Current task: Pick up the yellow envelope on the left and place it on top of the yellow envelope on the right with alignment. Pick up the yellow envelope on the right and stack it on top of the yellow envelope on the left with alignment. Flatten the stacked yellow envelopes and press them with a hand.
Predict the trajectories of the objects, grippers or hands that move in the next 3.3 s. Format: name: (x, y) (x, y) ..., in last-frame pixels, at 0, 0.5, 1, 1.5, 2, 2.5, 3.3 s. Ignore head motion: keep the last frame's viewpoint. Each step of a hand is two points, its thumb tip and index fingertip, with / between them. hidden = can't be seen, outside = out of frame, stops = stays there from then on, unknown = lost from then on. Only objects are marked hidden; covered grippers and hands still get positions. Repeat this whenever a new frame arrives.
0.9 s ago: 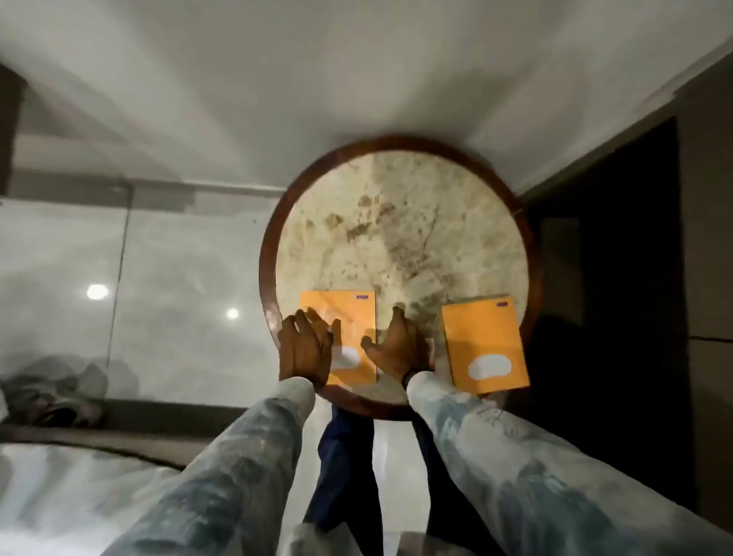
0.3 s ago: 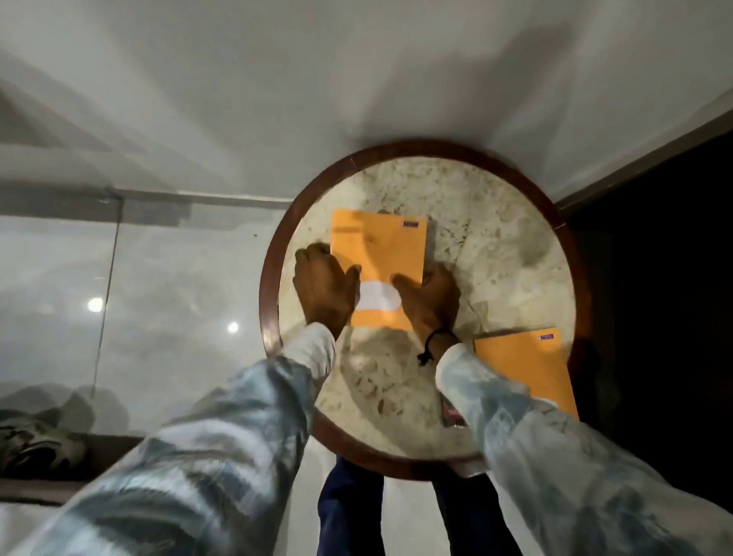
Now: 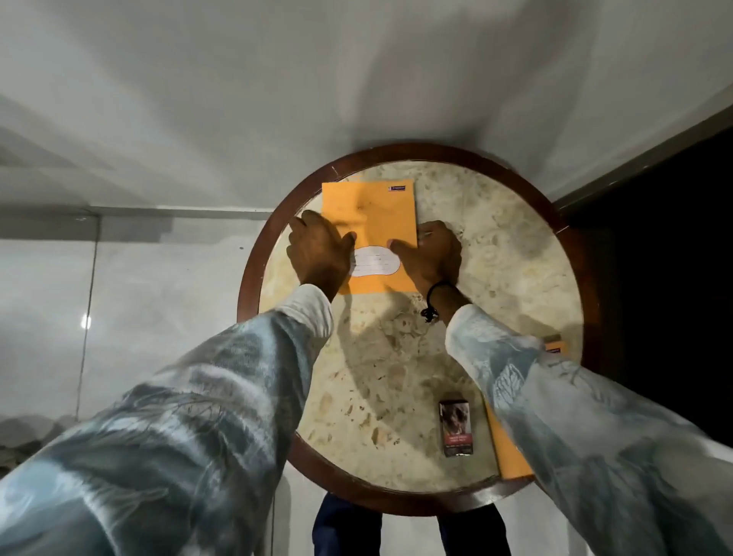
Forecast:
yellow envelope with white label: (370, 236) (377, 236) (377, 236) (377, 236) (378, 232) (384, 221) (377, 242)
yellow envelope with white label: (527, 413) (537, 409) (546, 382) (389, 230) (378, 229) (384, 227) (377, 242)
left hand: (352, 232)/(316, 223) (508, 396)/(481, 378) (522, 387)/(496, 376) (359, 223)/(340, 226) (365, 231)/(335, 218) (355, 233)/(329, 218) (414, 250)/(393, 208)
right hand: (390, 241)/(413, 236) (542, 411)/(578, 380) (559, 410)/(584, 395) (404, 251)/(438, 242) (390, 225)/(412, 222) (412, 236)/(431, 225) (442, 330)/(464, 312)

